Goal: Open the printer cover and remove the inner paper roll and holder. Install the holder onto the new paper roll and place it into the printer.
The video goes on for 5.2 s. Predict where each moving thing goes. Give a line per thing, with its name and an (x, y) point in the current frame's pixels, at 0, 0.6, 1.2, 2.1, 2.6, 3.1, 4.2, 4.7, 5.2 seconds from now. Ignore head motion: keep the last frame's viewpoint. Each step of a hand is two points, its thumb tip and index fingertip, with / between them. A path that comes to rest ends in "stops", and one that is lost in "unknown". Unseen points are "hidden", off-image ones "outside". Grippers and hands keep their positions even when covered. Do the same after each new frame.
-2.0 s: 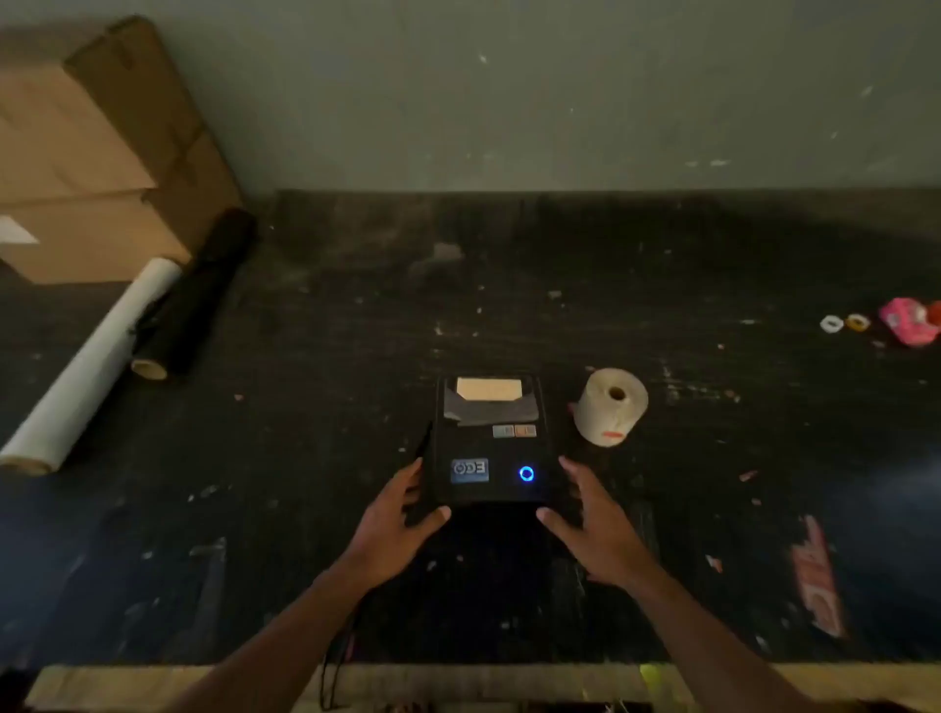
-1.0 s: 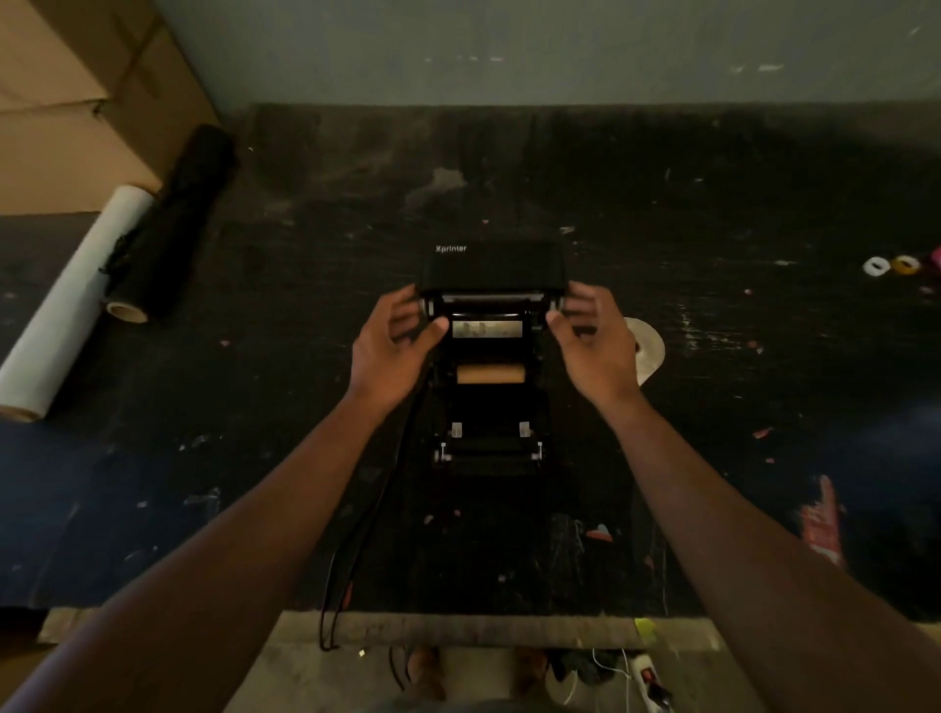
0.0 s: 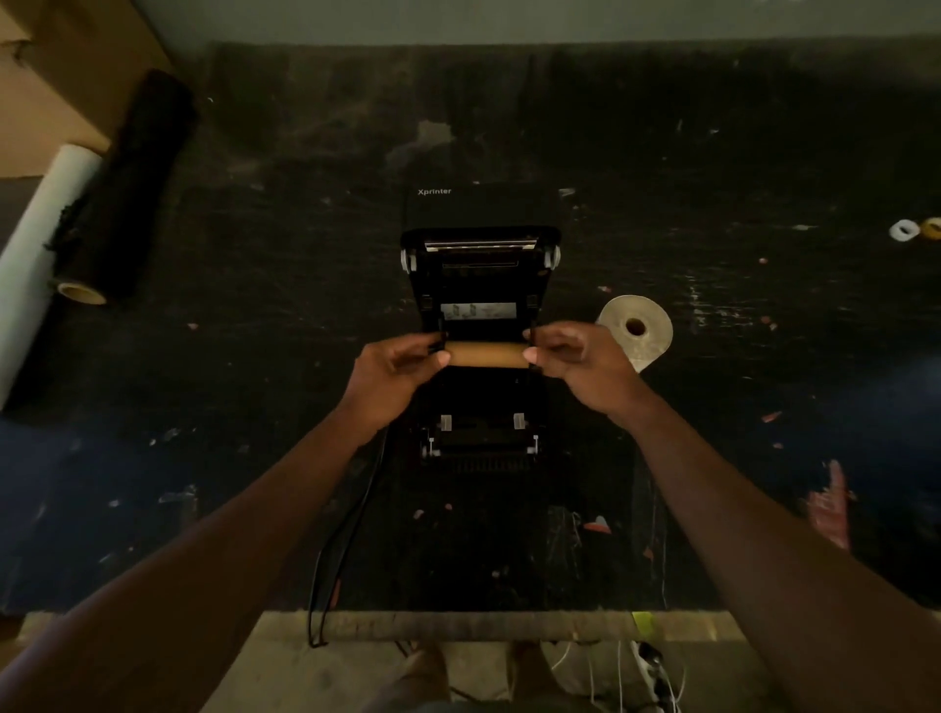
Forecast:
brown cardboard core: (487, 354) (577, 459) (639, 465) (701, 509) (704, 523) (713, 488) (706, 476) (684, 468) (684, 471)
white paper roll: (634, 332) (634, 332) (634, 332) (634, 332) (641, 337) (630, 339) (617, 407) (565, 442) (535, 465)
black holder spindle: hidden (614, 474) (619, 463) (624, 449) (624, 449) (624, 449) (624, 449) (624, 449) (634, 443)
black plastic holder end guide: (531, 351) (658, 449) hidden hidden hidden hidden hidden hidden hidden
black plastic holder end guide: (443, 350) (526, 440) (590, 433) (599, 414) hidden hidden hidden (611, 422) (611, 422)
left hand: (443, 359)/(443, 334) (541, 449)/(533, 440) (608, 445)/(601, 433) (608, 421)/(598, 401) (659, 378)/(637, 331) (653, 359)/(625, 332) (608, 391)/(594, 405) (545, 439)/(541, 435) (508, 466)/(507, 455)
right hand: (528, 357)/(525, 337) (660, 457)/(668, 441) (668, 479)/(656, 459) (721, 529)/(726, 511) (717, 557)/(729, 522) (728, 519)/(739, 489) (708, 480)/(713, 475) (685, 490)/(704, 463) (610, 443)/(611, 402)

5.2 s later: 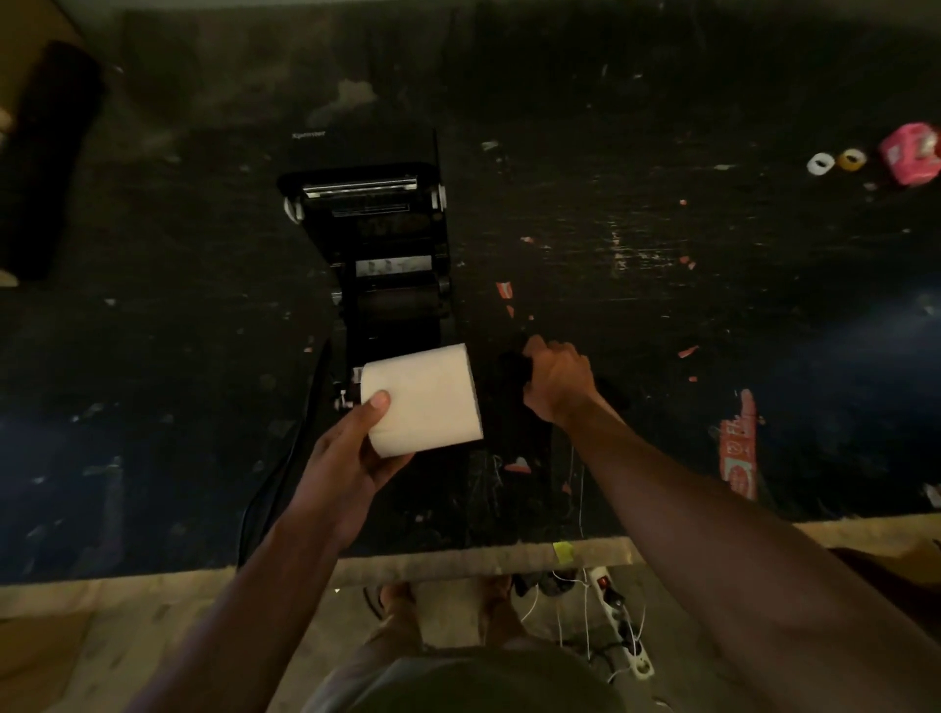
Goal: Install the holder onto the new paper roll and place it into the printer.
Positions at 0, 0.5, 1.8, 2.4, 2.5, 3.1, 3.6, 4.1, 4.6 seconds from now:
white paper roll: (422, 400) (425, 389) (442, 380) (428, 389) (430, 389) (432, 401) (437, 405) (441, 395) (551, 390)
black holder spindle: (546, 383) (542, 366) (499, 373) (478, 378) (480, 379) (480, 391) (497, 396) (508, 386) (519, 375)
black plastic holder end guide: hidden hidden hidden (615, 377) (614, 373) (584, 329) (502, 392) (503, 383) hidden
left hand: (386, 399)/(395, 393) (383, 390)/(390, 382) (394, 379)/(410, 369) (370, 389)/(398, 374) (372, 391)/(401, 375) (374, 399)/(407, 383) (385, 398)/(417, 385) (399, 392)/(410, 379) (562, 389)/(511, 355)
right hand: (527, 387)/(529, 348) (607, 366)/(606, 350) (579, 347)/(571, 340) (608, 382)/(607, 376) (606, 382)/(608, 367) (582, 351)/(598, 313) (506, 418)/(519, 381) (500, 402)/(506, 381) (601, 387)/(566, 380)

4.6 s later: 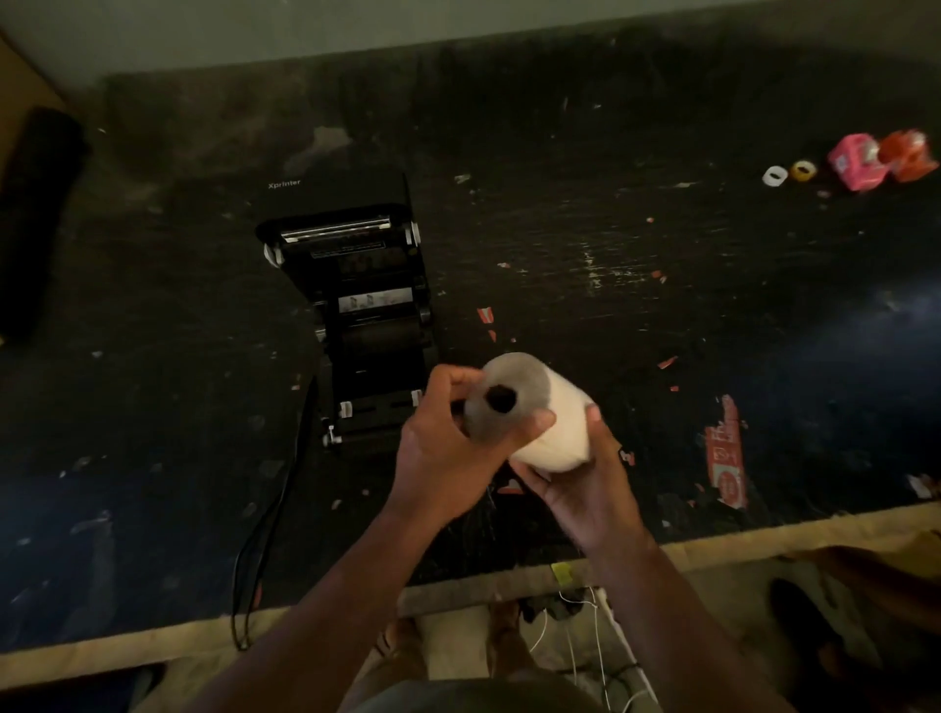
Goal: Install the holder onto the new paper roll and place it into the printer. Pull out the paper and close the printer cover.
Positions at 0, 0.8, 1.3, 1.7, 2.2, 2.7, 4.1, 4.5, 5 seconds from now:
white paper roll: (532, 412) (627, 414) (594, 404) (540, 400) (515, 410) (427, 430) (373, 341) stops
black holder spindle: (501, 398) (616, 395) (570, 383) hidden hidden hidden hidden hidden hidden
black plastic holder end guide: hidden hidden hidden hidden hidden (487, 418) (419, 332) stops
black plastic holder end guide: hidden (499, 374) (516, 345) (503, 377) (470, 386) (371, 439) (333, 348) stops
left hand: (538, 411)/(489, 381) (507, 388)/(498, 367) (508, 350)/(523, 333) (492, 367)/(510, 335) (471, 410)/(482, 364) (398, 463)/(381, 418) (353, 372)/(330, 343) (354, 376)/(331, 350) (347, 382)/(340, 375)
right hand: (580, 405)/(548, 400) (682, 417)/(630, 404) (651, 402)/(612, 394) (584, 394)/(549, 391) (553, 403)/(523, 398) (447, 416)/(478, 403) (397, 355)/(415, 333) (396, 352)/(410, 343) (404, 364)/(418, 359)

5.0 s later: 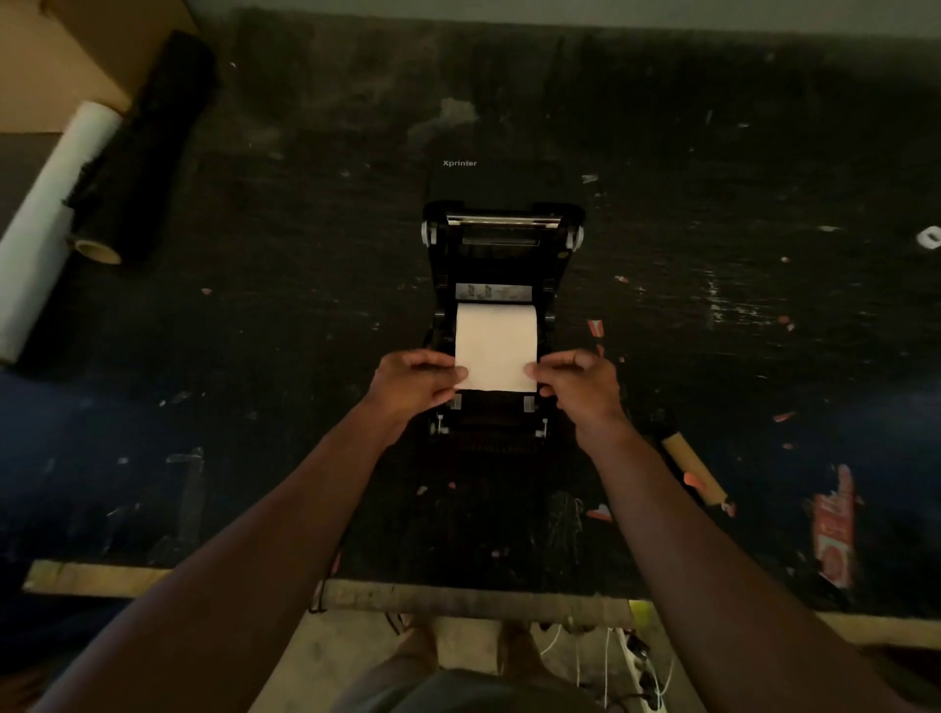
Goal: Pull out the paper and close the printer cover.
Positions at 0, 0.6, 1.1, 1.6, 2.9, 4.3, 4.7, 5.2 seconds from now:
black label printer cover: (501, 221) (501, 221) (501, 221) (501, 221) (501, 221) (496, 366) stops
white paper roll: (496, 344) (495, 352) (494, 352) (495, 352) (495, 359) (485, 521) stops
left hand: (465, 375)/(457, 366) (463, 385)/(456, 380) (462, 392)/(440, 387) (470, 423)/(482, 396) (470, 486)/(473, 466) (435, 438)/(417, 387) stops
right hand: (525, 368)/(539, 365) (522, 386)/(529, 380) (519, 408)/(519, 398) (510, 419)/(505, 408) (516, 487)/(515, 468) (548, 440)/(572, 396) stops

